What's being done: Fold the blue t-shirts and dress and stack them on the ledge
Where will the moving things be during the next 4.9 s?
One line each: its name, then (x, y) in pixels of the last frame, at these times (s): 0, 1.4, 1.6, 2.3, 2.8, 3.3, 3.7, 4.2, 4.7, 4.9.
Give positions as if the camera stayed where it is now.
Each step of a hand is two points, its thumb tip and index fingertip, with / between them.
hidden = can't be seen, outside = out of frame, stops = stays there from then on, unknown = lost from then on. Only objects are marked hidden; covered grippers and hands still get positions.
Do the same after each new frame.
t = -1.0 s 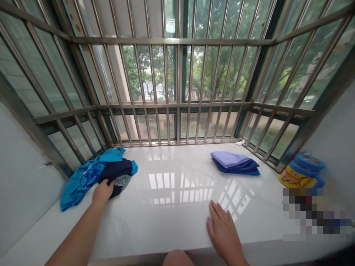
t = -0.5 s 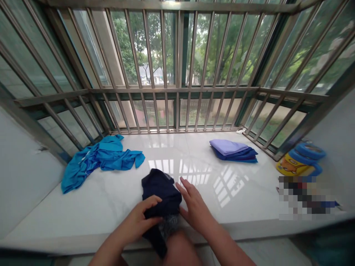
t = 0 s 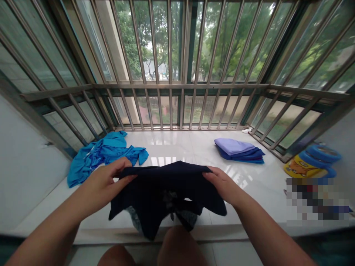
navy dress with patterned shoulders: (166, 191) hidden (165, 190) (179, 193) (180, 203) (178, 213) (178, 225) (181, 245) (181, 223) (181, 214)

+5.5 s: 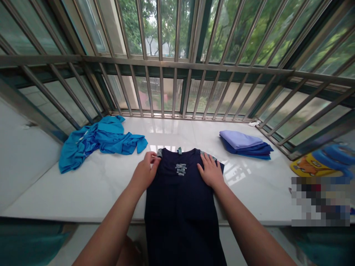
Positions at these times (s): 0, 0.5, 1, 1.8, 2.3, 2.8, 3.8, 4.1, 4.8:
navy dress with patterned shoulders: (181, 207) (181, 207) (181, 207) (183, 202) (182, 199) (183, 200) (183, 187) (183, 189) (183, 182)
left hand: (156, 159)/(155, 155) (153, 182)/(158, 174) (152, 175)/(155, 173) (156, 165)/(158, 164) (155, 165)/(157, 164) (154, 163)/(157, 163) (161, 149)/(162, 146) (156, 160)/(160, 155) (168, 156)/(169, 148)
right hand: (198, 164)/(201, 154) (198, 164)/(201, 155) (210, 162)/(214, 160) (202, 163)/(202, 165) (196, 165)/(197, 155) (198, 163)/(195, 159) (212, 152)/(208, 149) (215, 167)/(208, 162) (202, 163)/(201, 152)

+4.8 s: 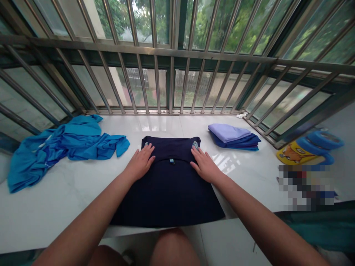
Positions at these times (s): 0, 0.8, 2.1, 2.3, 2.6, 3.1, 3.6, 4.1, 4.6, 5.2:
navy dress with patterned shoulders: (171, 185) (171, 181) (170, 193) (171, 192) (170, 190) (170, 189) (170, 188) (171, 188) (170, 192) (170, 197)
left hand: (154, 157)/(155, 148) (150, 138)/(147, 138) (147, 195)/(148, 178) (148, 194)/(149, 178) (148, 193)/(150, 177) (148, 193)/(150, 177) (148, 192)/(150, 177) (150, 197)/(148, 176) (135, 191)/(140, 190) (125, 233)/(134, 221)
right hand: (191, 162)/(190, 150) (196, 139)/(195, 137) (198, 184)/(198, 171) (200, 182)/(204, 170) (200, 181)/(205, 169) (201, 181)/(205, 169) (200, 181)/(205, 169) (202, 180)/(206, 168) (209, 181)/(203, 180) (207, 207)/(205, 197)

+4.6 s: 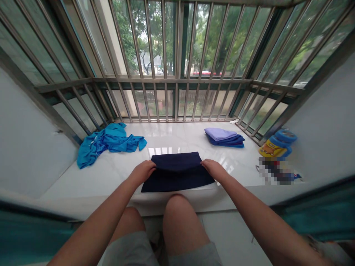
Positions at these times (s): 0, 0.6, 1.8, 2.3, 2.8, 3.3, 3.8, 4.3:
navy dress with patterned shoulders: (176, 171) (177, 174) (171, 169) (188, 163) (212, 118) (221, 133) stops
left hand: (154, 168)/(157, 169) (149, 193)/(153, 188) (153, 168)/(156, 168) (153, 168)/(156, 169) (155, 170)/(157, 171) (155, 171)/(157, 172) (148, 164)/(150, 163) (141, 150)/(142, 152)
right hand: (203, 165)/(200, 165) (201, 180)/(201, 175) (157, 195)/(154, 178) (192, 148)/(193, 151) (226, 112)/(225, 112) (234, 135)/(238, 136) (197, 177)/(198, 169) (197, 177)/(198, 168)

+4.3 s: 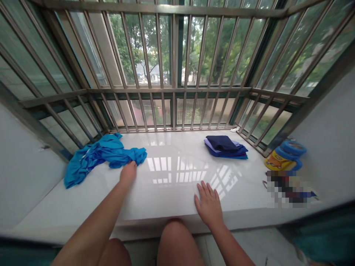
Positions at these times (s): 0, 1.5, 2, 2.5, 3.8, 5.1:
blue t-shirt with chest logos: (123, 156) (156, 167) (161, 134) (162, 220) (169, 201) (168, 199)
left hand: (135, 166)/(137, 167) (34, 51)/(61, 64) (172, 28)/(174, 49) (181, 196)/(184, 188) (125, 170)/(117, 174) (131, 181)/(134, 176)
right hand: (197, 196)/(198, 185) (225, 103)/(223, 101) (148, 186)/(149, 180) outside (178, 161)/(181, 154) (177, 160)/(180, 155)

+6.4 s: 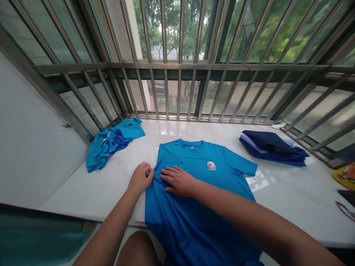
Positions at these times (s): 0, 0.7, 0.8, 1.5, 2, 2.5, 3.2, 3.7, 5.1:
blue t-shirt with chest logos: (200, 203) (196, 196) (196, 196) (199, 198) (198, 200) (198, 201) (197, 195) (194, 196) (193, 191)
left hand: (153, 168)/(152, 174) (169, 155)/(164, 146) (169, 155)/(164, 146) (211, 163)/(213, 160) (221, 182)/(221, 173) (219, 180)/(221, 173) (182, 150)/(183, 147) (169, 143)/(164, 141) (172, 150)/(171, 143)
right hand: (164, 190)/(159, 177) (242, 161)/(245, 163) (244, 156)/(245, 159) (237, 174)/(228, 167) (244, 183)/(241, 182) (220, 163)/(213, 154) (219, 148)/(222, 146) (220, 142)/(220, 142) (213, 152)/(212, 145)

